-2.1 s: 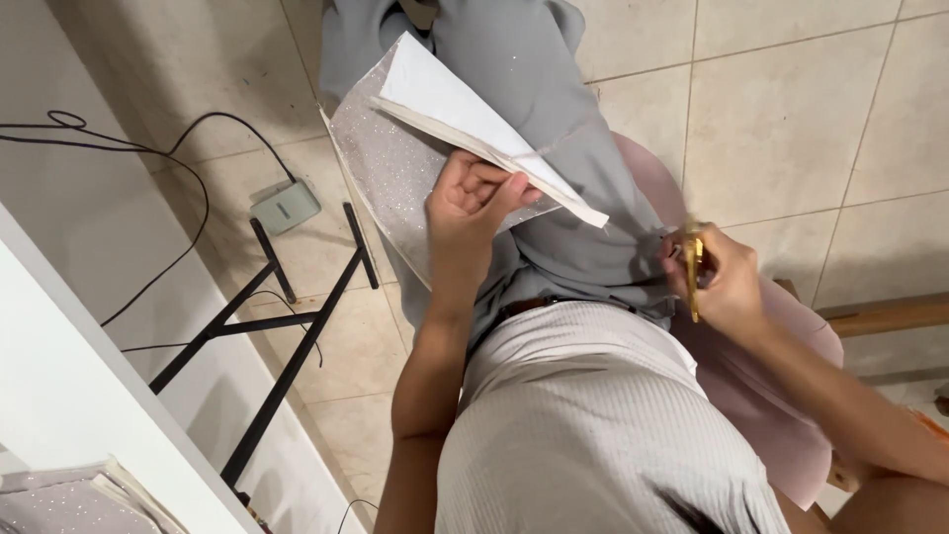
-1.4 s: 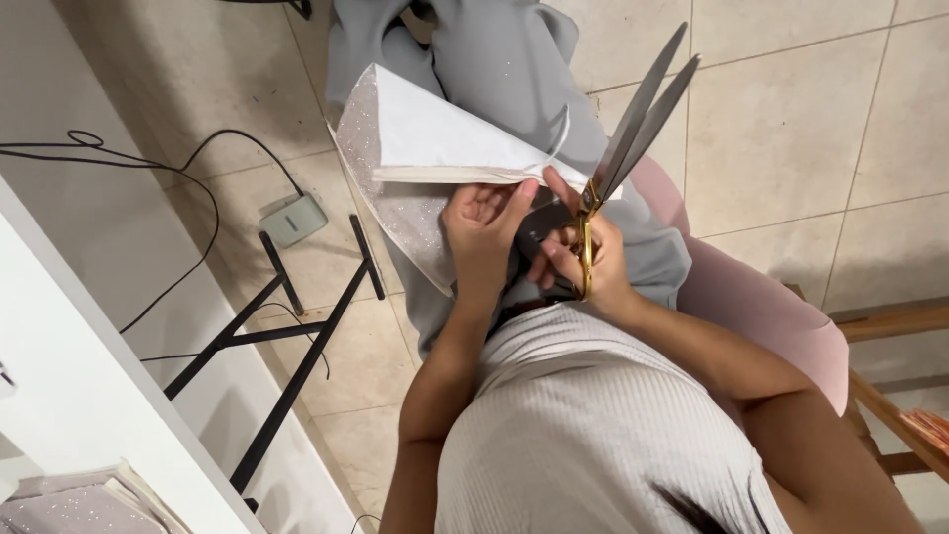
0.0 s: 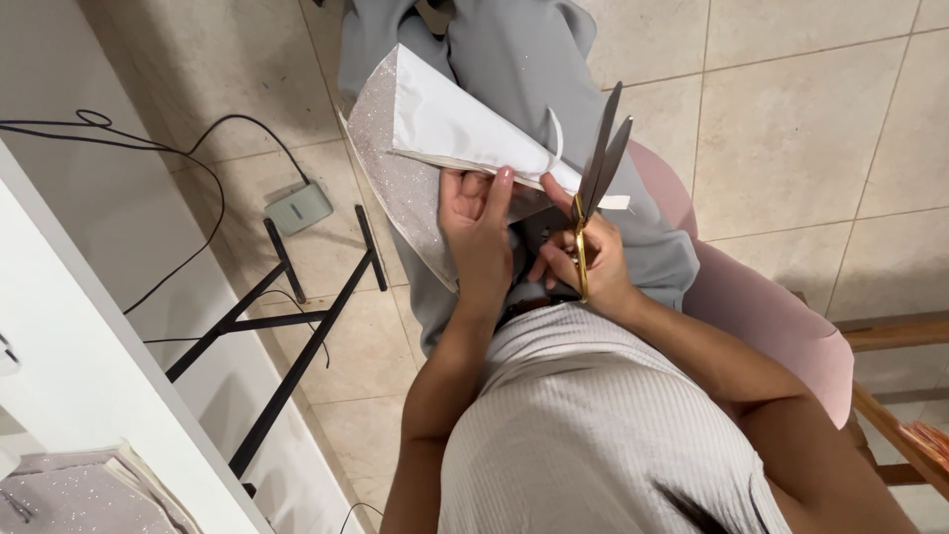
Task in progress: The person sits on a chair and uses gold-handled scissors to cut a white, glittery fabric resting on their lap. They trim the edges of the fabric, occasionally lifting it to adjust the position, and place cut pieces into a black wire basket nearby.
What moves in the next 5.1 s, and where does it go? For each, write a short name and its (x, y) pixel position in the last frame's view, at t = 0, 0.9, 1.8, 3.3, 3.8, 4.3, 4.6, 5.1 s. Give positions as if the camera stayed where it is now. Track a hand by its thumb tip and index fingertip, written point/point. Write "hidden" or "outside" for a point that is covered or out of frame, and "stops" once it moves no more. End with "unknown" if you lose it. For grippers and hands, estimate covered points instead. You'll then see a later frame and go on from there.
gold-handled scissors: (584, 202) (599, 193) (680, 199) (647, 196) (646, 204) (628, 206) (611, 203) (598, 202)
left hand: (511, 172)/(475, 141) (494, 179)/(474, 163) (494, 169)/(470, 138) (485, 173)/(454, 138) (483, 176)/(448, 134) (502, 183)/(478, 156) (515, 200)/(475, 165) (519, 202)/(481, 182)
right hand: (547, 250)/(552, 190) (556, 244)/(560, 179) (708, 259)/(750, 229) (664, 243)/(699, 211) (661, 250)/(694, 219) (641, 252)/(670, 214) (624, 254)/(647, 208) (610, 252)/(637, 218)

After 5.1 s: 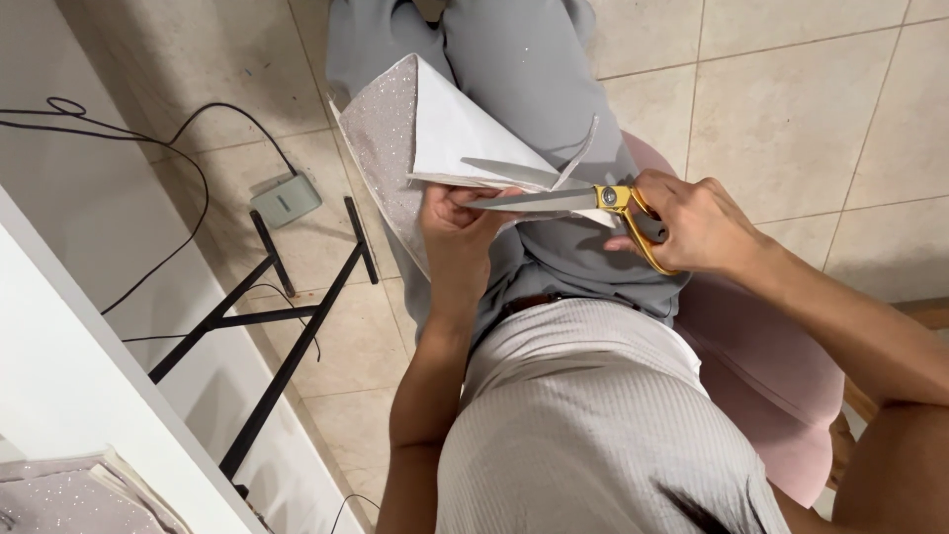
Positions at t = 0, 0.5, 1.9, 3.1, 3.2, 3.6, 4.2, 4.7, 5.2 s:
gold-handled scissors: (596, 197) (594, 199) (724, 261) (557, 204) (555, 201) (557, 201) (564, 195) (651, 196) (666, 205)
left hand: (517, 198)/(477, 177) (519, 206)/(478, 186) (504, 180)/(477, 162) (499, 164)/(468, 148) (495, 165)/(464, 148) (477, 170)/(456, 150) (476, 177)/(453, 155) (482, 174)/(450, 152) (485, 176)/(448, 153)
right hand: (608, 248)/(636, 213) (604, 252)/(635, 212) (695, 244)/(671, 242) (519, 260)/(514, 187) (519, 258)/(514, 185) (519, 257)/(515, 182) (526, 253)/(522, 178) (676, 265)/(708, 230) (691, 271)/(726, 237)

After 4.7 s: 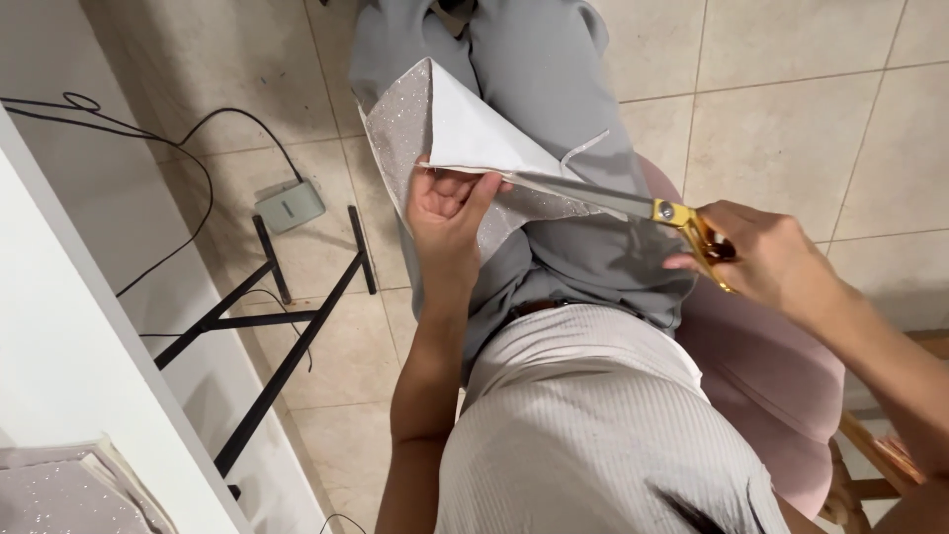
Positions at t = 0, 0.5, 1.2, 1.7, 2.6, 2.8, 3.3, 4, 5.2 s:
gold-handled scissors: (652, 209) (666, 218) (653, 212) (622, 191) (583, 194) (577, 196) (671, 231) (554, 192) (594, 213)
left hand: (495, 175)/(464, 153) (498, 176)/(463, 153) (501, 180)/(462, 158) (513, 189)/(472, 169) (517, 205)/(463, 192) (523, 204)/(465, 193) (493, 174)/(452, 174) (494, 185)/(446, 171) (452, 170)/(455, 174)
right hand: (675, 276)/(705, 244) (688, 283)/(723, 251) (673, 273)/(701, 239) (636, 240)/(671, 200) (594, 243)/(627, 203) (587, 248)/(619, 207) (670, 273)/(683, 259) (517, 260)/(507, 178) (586, 282)/(586, 236)

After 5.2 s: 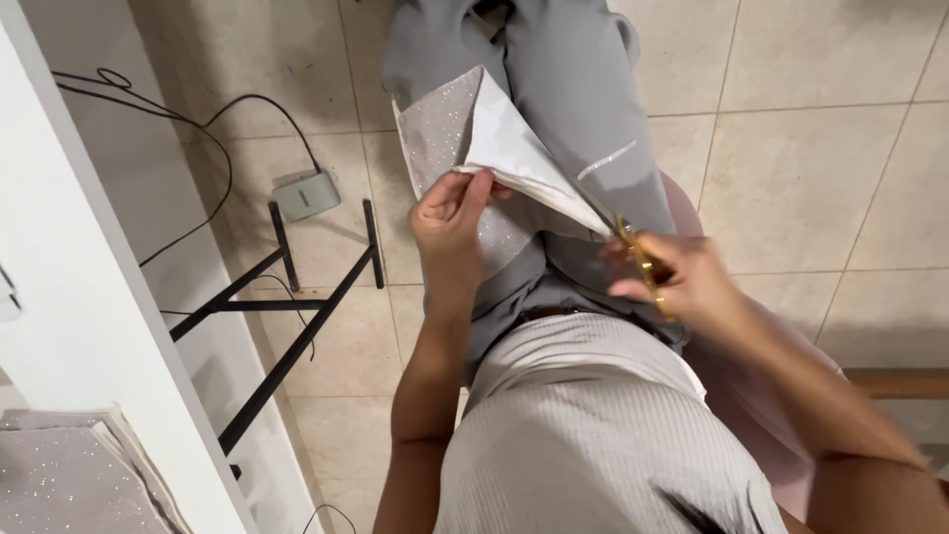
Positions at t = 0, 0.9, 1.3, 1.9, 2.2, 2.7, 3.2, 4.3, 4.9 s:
gold-handled scissors: (620, 230) (656, 236) (652, 240) (620, 226) (609, 219) (605, 218) (600, 222) (592, 216) (594, 213)
left hand: (486, 176)/(488, 180) (511, 174)/(517, 179) (515, 178)/(519, 172) (532, 193)/(503, 174) (543, 207)/(506, 185) (538, 210)/(504, 189) (549, 221)/(510, 198) (557, 223)/(514, 202) (563, 224)/(537, 215)
right hand: (606, 297)/(610, 252) (666, 295)/(705, 280) (658, 297)/(705, 283) (623, 274)/(654, 246) (608, 266)/(642, 230) (599, 264)/(633, 234) (595, 268)/(626, 229) (593, 266)/(621, 225) (595, 260)/(624, 226)

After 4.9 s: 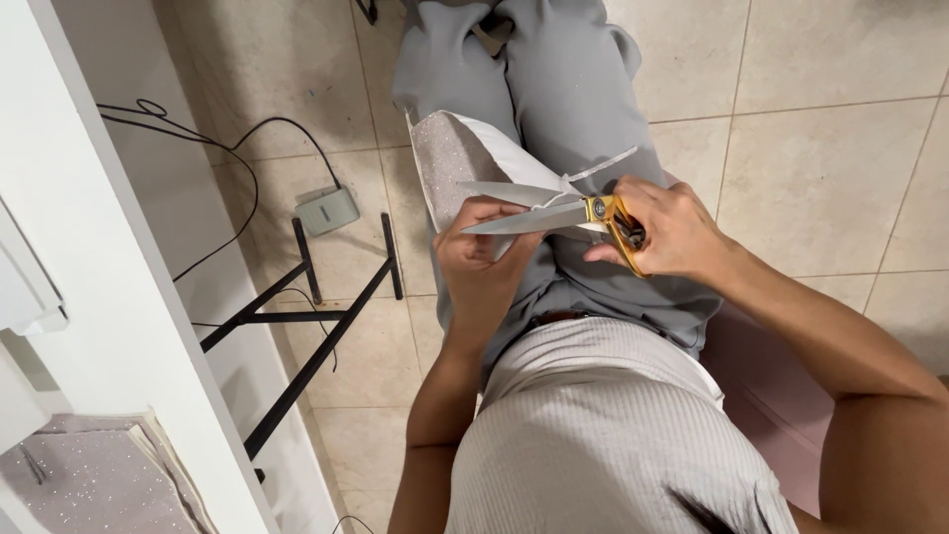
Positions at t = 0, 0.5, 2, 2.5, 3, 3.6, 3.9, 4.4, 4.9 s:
gold-handled scissors: (586, 211) (580, 212) hidden hidden (685, 63) (665, 23) (727, 80) (724, 100) (726, 91)
glittery fabric piece with white lining: (482, 160) (482, 160) (481, 201) (349, 282) (75, 466) stops
left hand: (547, 222)/(522, 214) (540, 221)/(515, 217) (450, 212)/(426, 201) (202, 346)/(192, 359) unknown

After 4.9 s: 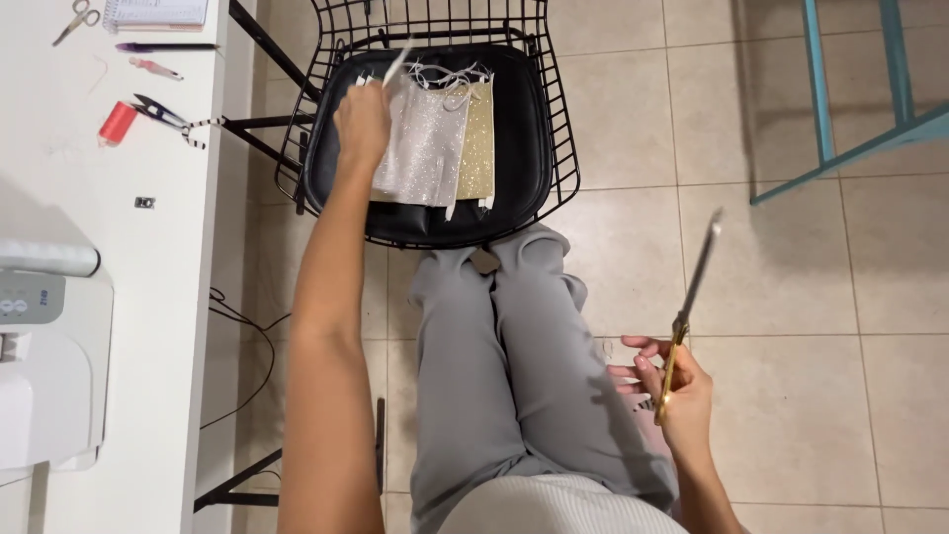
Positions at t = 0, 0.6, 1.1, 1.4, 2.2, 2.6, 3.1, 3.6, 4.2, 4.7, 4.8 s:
gold-handled scissors: (682, 319) outside outside (715, 325) (566, 196) (548, 321) (595, 312) (584, 352) (542, 348) (554, 339) (560, 332)
glittery fabric piece with white lining: (418, 144) (459, 223) (510, 318) (519, 332) (519, 268) (515, 272) (521, 283) (528, 298) stops
left hand: (379, 102)/(382, 102) (477, 259)/(512, 229) (556, 380)/(573, 346) (483, 258)/(485, 249) (453, 313)/(447, 298) (500, 367)/(503, 366) (526, 385)/(528, 388) (520, 382)/(529, 383) (518, 383)/(515, 381) (525, 381)/(518, 368) (526, 380)/(521, 369)
right hand: (641, 359)/(642, 358) outside outside (655, 352)/(665, 355) (542, 187)/(563, 177) (537, 359)/(554, 357) (547, 359)/(572, 365) (545, 389)/(569, 395) (524, 384)/(535, 385) (525, 382)/(543, 387) (529, 380)/(554, 388)

